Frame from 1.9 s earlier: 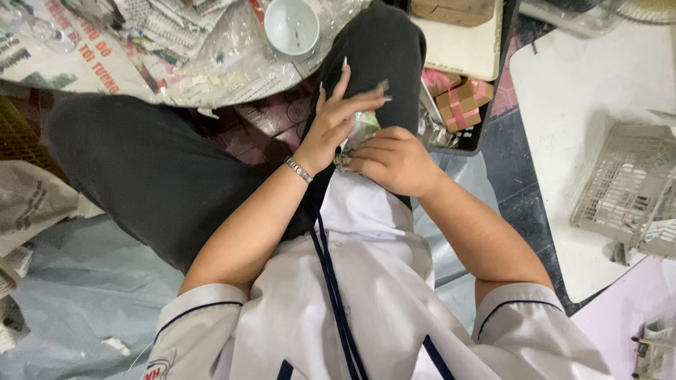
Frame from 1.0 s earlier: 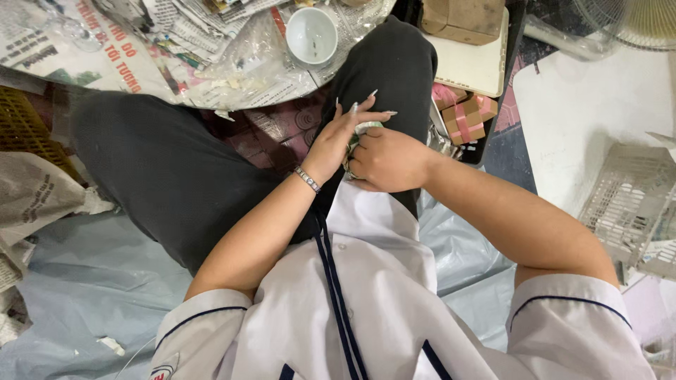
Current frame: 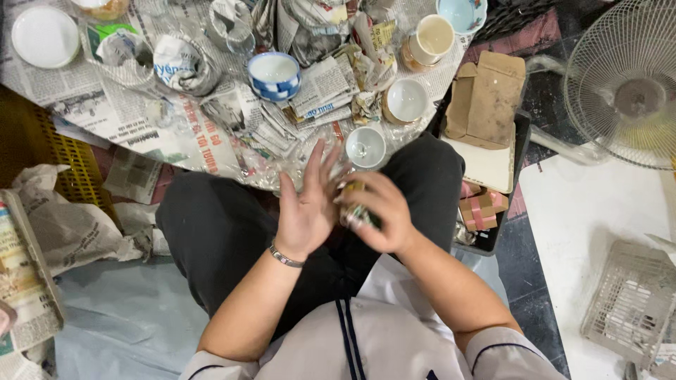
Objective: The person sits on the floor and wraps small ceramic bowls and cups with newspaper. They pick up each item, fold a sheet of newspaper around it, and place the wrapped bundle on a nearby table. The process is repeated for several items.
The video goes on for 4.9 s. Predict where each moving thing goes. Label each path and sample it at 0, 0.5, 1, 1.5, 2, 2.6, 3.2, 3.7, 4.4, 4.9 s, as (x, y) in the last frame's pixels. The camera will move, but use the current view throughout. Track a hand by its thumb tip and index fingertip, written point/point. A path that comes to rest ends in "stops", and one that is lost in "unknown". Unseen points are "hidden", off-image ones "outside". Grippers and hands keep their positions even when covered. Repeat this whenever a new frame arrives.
small greenish newspaper-wrapped bundle: (357, 207) (413, 85) (451, 34) outside outside outside outside outside hidden hidden
newspaper sheet with blue lettering: (320, 84) (320, 84) (320, 84) (320, 84) (320, 84) (320, 84) (320, 84) (336, 105) (292, 149) (320, 139)
left hand: (278, 176)/(318, 143) (216, 146)/(244, 129) (239, 138)/(264, 130) (246, 134)/(266, 126) (248, 133)/(268, 127) (250, 133)/(269, 126) (279, 146)/(276, 137) (283, 146)/(281, 130) (287, 154)/(278, 160) (279, 149)/(275, 150)
right hand: (355, 220)/(349, 197) (412, 85)/(414, 70) (462, 14)/(454, 11) outside outside outside (338, 118)/(328, 86) (347, 113)/(355, 93) (314, 147)/(303, 142) (363, 130)/(344, 135)

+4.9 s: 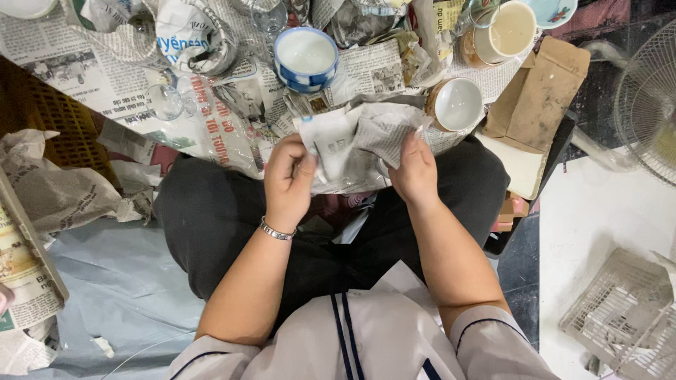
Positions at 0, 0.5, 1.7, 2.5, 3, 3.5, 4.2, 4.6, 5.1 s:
newspaper sheet with blue lettering: (359, 137) (357, 160) (336, 171) (347, 146) (391, 104) (398, 125) (370, 170) (370, 147) (385, 157)
left hand: (316, 153)/(311, 153) (322, 162)/(320, 152) (305, 159)/(309, 166) (333, 158)/(297, 115) (326, 154)/(277, 115) (339, 173)/(336, 153) (338, 185)/(333, 149) (318, 156)/(324, 143) (338, 164)/(343, 145)
right hand: (411, 138)/(387, 137) (383, 142)/(404, 110) (344, 180)/(362, 137) (371, 159)/(382, 146) (479, 111)/(468, 114) (487, 103)/(474, 102) (410, 124)/(409, 133) (431, 107)/(430, 110) outside

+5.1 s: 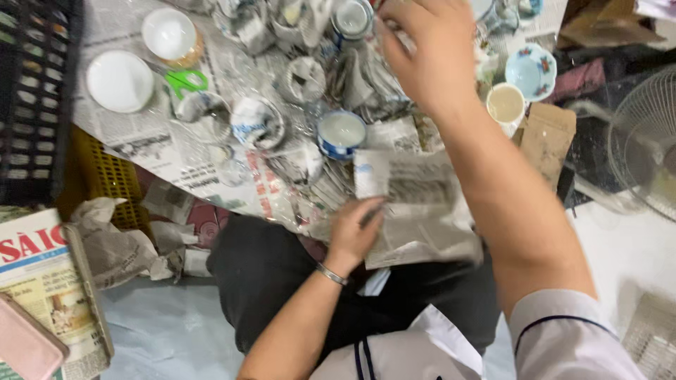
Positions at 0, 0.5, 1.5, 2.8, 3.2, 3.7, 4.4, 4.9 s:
newspaper sheet with blue lettering: (417, 206) (412, 227) (411, 215) (398, 242) (404, 245) (400, 242) (455, 248) (482, 298)
white mug with blue stripe: (354, 27) (354, 27) (354, 27) hidden hidden hidden (385, 352) (442, 324)
tiny white cup: (352, 16) hidden hidden (279, 53) (279, 53) (279, 53) hidden hidden
left hand: (381, 213)/(385, 197) (384, 213)/(390, 199) (392, 217)/(391, 197) (396, 245)/(398, 210) (403, 241)/(404, 206) (394, 256)/(402, 212) (460, 298)/(466, 279) (458, 304)/(465, 283)
right hand: (390, 41)/(392, 34) (351, 42)/(372, 14) unknown

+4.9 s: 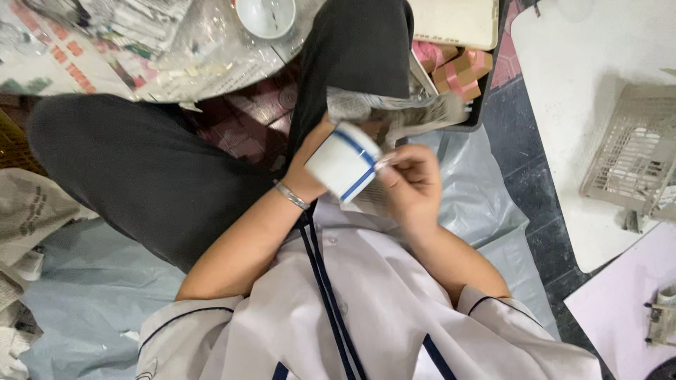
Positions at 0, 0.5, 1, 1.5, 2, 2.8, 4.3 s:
newspaper sheet with blue lettering: (391, 118) (356, 132) (355, 172) (365, 170) (376, 142) (362, 123) (369, 129)
white mug with blue stripe: (343, 161) (396, 152) hidden hidden hidden hidden hidden
left hand: (363, 134)/(369, 108) (337, 152)/(334, 110) (356, 250)/(355, 207) (359, 208)/(363, 184) (373, 182)/(369, 148) (376, 166)/(384, 137) (368, 173)/(385, 138)
right hand: (384, 172)/(396, 160) (417, 172)/(428, 158) (385, 216)/(382, 190) (405, 210)/(414, 182) (376, 212)/(370, 208) (376, 204)/(372, 198) (383, 175)/(394, 124)

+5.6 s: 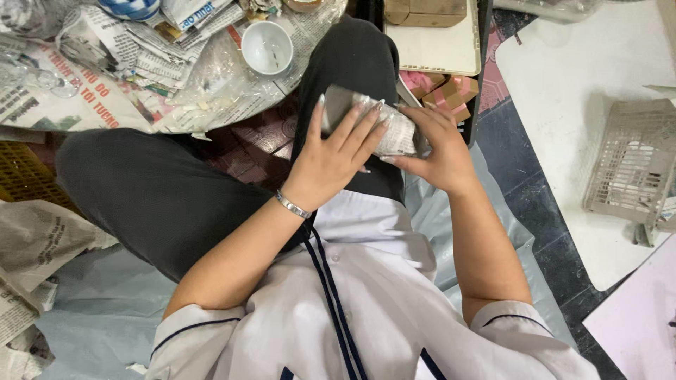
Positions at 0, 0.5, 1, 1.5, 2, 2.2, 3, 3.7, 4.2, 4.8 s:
newspaper sheet with blue lettering: (380, 129) (358, 182) (291, 179) (325, 208) (338, 227) (314, 212) (322, 186) (377, 171) (372, 170) (376, 173)
white mug with blue stripe: hidden hidden (308, 193) hidden hidden hidden hidden (388, 176) (382, 172) hidden
left hand: (368, 160)/(381, 120) (350, 169)/(358, 151) (337, 222)/(319, 159) (347, 232)/(331, 171) (343, 270)/(357, 205) (337, 251)/(334, 183) (343, 204)/(315, 153) (358, 180)/(411, 191) (382, 211)/(345, 138) (373, 175)/(390, 159)
right hand: (393, 165)/(403, 111) (364, 175)/(368, 140) (382, 188)/(369, 147) (342, 243)/(340, 222) (362, 230)/(328, 215) (344, 238)/(331, 218) (328, 226)/(327, 142) (373, 176)/(375, 146) (368, 184)/(370, 144) (360, 188)/(368, 145)

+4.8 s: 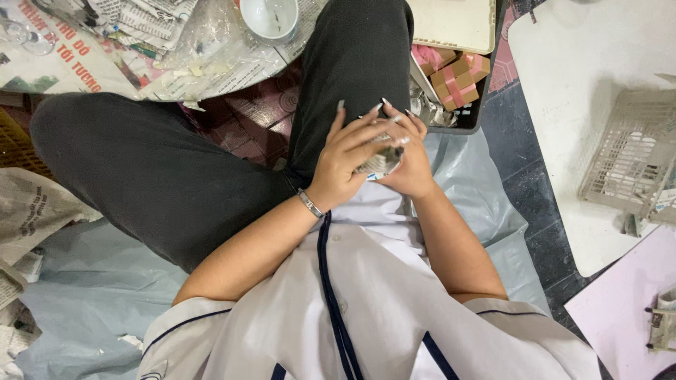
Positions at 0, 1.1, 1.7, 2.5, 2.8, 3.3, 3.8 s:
newspaper sheet with blue lettering: (378, 158) (374, 147) (293, 130) (156, 64) (182, 19) outside outside
left hand: (375, 160)/(395, 144) (369, 137)/(373, 117) (258, 120)/(261, 82) (96, 20)/outside (91, 27)/outside (103, 35)/(137, 8) (122, 43)/(155, 29)
right hand: (360, 172)/(371, 127) (362, 180)/(392, 114) (281, 153)/(293, 103) (169, 124)/(129, 6) (196, 73)/outside outside outside

